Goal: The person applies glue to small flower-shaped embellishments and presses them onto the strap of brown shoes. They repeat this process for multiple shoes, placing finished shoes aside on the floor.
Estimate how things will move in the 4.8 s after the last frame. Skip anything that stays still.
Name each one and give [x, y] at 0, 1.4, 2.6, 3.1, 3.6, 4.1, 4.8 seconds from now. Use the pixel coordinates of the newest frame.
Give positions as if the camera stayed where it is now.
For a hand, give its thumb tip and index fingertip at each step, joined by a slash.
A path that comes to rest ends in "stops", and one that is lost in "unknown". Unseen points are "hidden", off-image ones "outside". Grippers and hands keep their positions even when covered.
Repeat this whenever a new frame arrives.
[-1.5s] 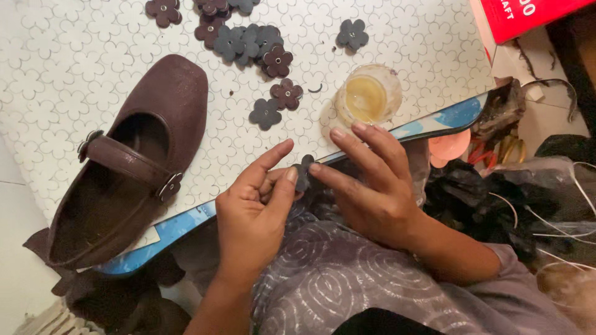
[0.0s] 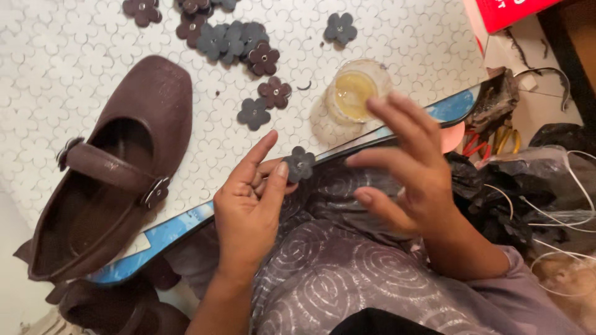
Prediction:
brown strap shoe: [116, 169] [116, 169] [94, 159] [88, 159] [93, 159] [104, 157] [106, 156]
brown flower embellishment with grey back: [299, 165] [216, 204] [63, 152] [66, 154] [74, 155] [106, 173] [124, 164]
left hand: [283, 167]/[274, 134] [150, 229]/[139, 223] [39, 152]/[88, 152] [69, 154]/[86, 153] [78, 154]/[91, 157] [129, 176]/[111, 175] [123, 160]/[113, 162]
right hand: [353, 189]/[357, 158] [246, 199]/[232, 157] [84, 130]/outside [72, 132]/outside [89, 134]/outside [130, 158]/[28, 112] [161, 155]/[124, 102]

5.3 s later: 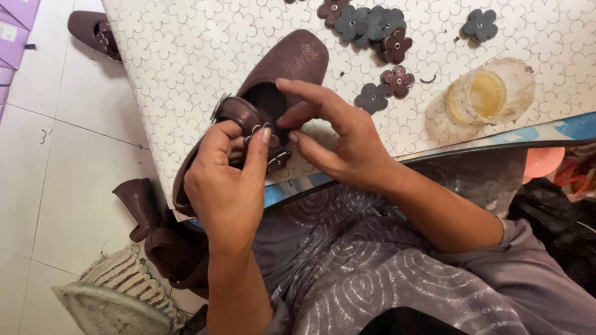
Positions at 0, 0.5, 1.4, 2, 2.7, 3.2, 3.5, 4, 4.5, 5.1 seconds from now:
brown strap shoe: [251, 116] [263, 134] [266, 142] [266, 142] [266, 142] [266, 142] [266, 142] [266, 142] [266, 142] [278, 155]
brown flower embellishment with grey back: [265, 135] [272, 143] [284, 157] [284, 157] [284, 157] [284, 157] [284, 157] [284, 157] [284, 157] [262, 144]
brown flower embellishment with grey back: [396, 45] [396, 45] hidden hidden [429, 157] [422, 163] [417, 168] [400, 176] [380, 198] [354, 203]
left hand: [263, 131]/[248, 129] [290, 149]/[265, 168] [416, 58]/[434, 24] [422, 52]/[419, 46] [425, 159]/[416, 113] [414, 160]/[390, 104] [411, 166]/[389, 108] [388, 172]/[359, 117] [295, 171]/[283, 161] [280, 170]/[214, 119]
right hand: [294, 138]/[285, 83] [364, 176]/[375, 130] [463, 134]/[503, 92] [488, 143]/[515, 107] [467, 183]/[459, 160] [451, 182]/[436, 166] [455, 179]/[437, 167] [469, 189]/[468, 189] [398, 198]/[429, 165] [371, 201]/[354, 132]

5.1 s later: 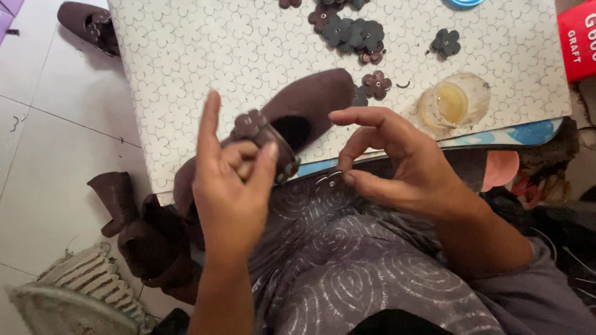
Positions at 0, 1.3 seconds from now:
brown flower embellishment with grey back: [251, 128] [259, 146]
brown flower embellishment with grey back: [332, 183] [283, 172]
left hand: [267, 151]/[208, 101] [284, 178]/[214, 131]
right hand: [347, 180]/[334, 117] [302, 167]/[276, 102]

